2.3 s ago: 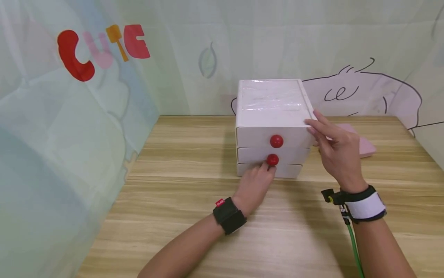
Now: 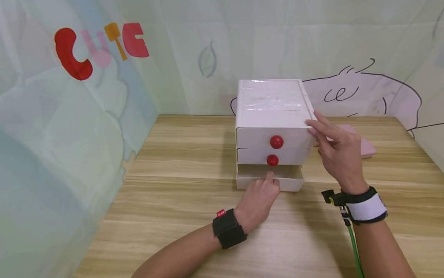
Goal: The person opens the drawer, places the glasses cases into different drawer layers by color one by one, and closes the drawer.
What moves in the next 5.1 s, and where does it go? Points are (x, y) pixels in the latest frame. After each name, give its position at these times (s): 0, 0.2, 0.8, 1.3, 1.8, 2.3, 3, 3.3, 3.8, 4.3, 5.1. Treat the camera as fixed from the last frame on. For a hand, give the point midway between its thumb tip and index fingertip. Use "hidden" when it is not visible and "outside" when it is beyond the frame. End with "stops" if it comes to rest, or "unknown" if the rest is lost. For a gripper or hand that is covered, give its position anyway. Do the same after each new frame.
white plastic drawer with red knob: (269, 176) (270, 178) (271, 179) (272, 179) (273, 182) (273, 187) (274, 191) stops
left hand: (261, 188) (262, 190) (263, 196) (264, 196) (265, 201) (270, 211) (270, 224) (270, 226) stops
right hand: (299, 126) (299, 127) (299, 127) (299, 127) (298, 127) (299, 127) (299, 127) (298, 127) (304, 123) (318, 128) (324, 150)

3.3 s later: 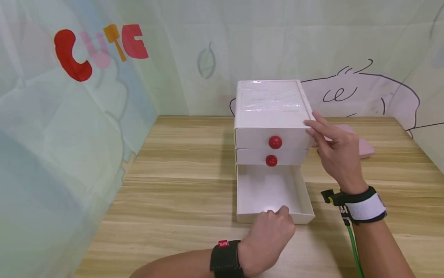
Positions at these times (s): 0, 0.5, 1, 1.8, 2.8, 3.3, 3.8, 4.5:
pink glasses case: (364, 148) (364, 148) (364, 148) (364, 148) (341, 153) stops
right hand: (297, 127) (303, 123) (316, 128) (323, 150) (327, 154) (325, 156) (323, 156) (326, 158)

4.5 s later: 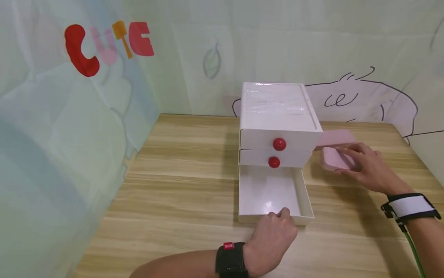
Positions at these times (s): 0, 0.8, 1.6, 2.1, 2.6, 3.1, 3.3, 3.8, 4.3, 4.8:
pink glasses case: (345, 159) (336, 172) (308, 182) (286, 186) (273, 189) (271, 195) (270, 195) (271, 195) (270, 185) (270, 177)
right hand: (327, 161) (318, 174) (287, 185) (266, 188) (254, 192) (250, 199) (251, 199) (260, 202) (260, 190) (261, 183)

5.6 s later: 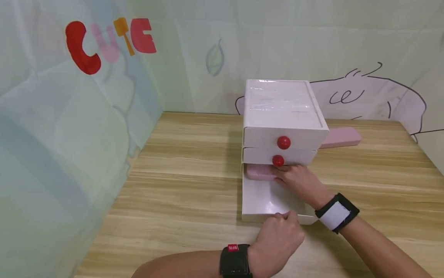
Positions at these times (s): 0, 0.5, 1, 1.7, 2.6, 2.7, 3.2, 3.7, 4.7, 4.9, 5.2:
pink glasses case: (337, 137) (337, 137) (337, 137) (337, 137) (337, 137) (337, 137) (335, 138) (332, 141) (336, 148) (340, 150) (343, 157)
right hand: (264, 175) (279, 179) (305, 175) (314, 155) (318, 140) (318, 140) (315, 140) (315, 140) (326, 146) (328, 151) (328, 158)

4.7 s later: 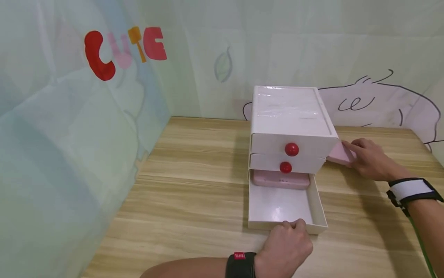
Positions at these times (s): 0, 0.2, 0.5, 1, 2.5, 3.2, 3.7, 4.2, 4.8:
pink glasses case: (345, 154) (349, 157) (353, 164) (354, 175) (306, 195) (285, 197) (283, 205) (283, 205) (287, 201)
right hand: (334, 153) (337, 158) (337, 165) (337, 175) (290, 196) (268, 199) (266, 205) (267, 206) (292, 169)

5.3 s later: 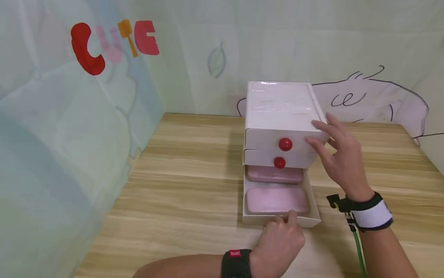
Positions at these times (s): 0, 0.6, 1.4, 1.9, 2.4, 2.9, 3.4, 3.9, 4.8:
white plastic drawer with red knob: (279, 195) (280, 194) (279, 190) (279, 189) (278, 187) (279, 186) (278, 184) (277, 181) (276, 178)
left hand: (280, 230) (282, 230) (278, 218) (277, 213) (276, 210) (276, 209) (274, 202) (271, 196) (269, 190)

